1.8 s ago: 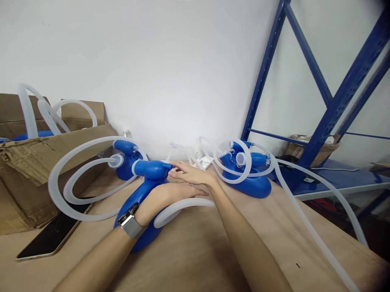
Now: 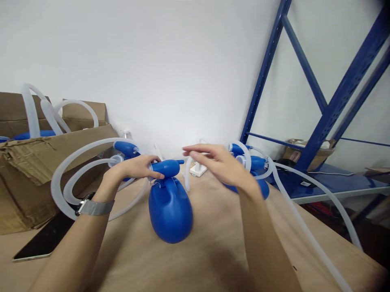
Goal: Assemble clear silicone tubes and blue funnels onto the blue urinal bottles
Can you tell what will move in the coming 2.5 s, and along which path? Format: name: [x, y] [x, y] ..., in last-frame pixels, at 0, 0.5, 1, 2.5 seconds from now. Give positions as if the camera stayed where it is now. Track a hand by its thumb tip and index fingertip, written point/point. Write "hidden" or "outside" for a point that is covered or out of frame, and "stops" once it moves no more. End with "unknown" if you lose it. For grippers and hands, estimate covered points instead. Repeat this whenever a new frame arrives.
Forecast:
blue urinal bottle with funnel: [170, 206] [178, 207] [182, 207] [183, 209]
left hand: [164, 177]/[161, 165] [170, 174]/[168, 165] [172, 176]/[163, 165] [172, 182]/[164, 169]
right hand: [191, 153]/[180, 149] [165, 163]/[168, 164] [169, 160]/[172, 165] [168, 161]/[169, 167]

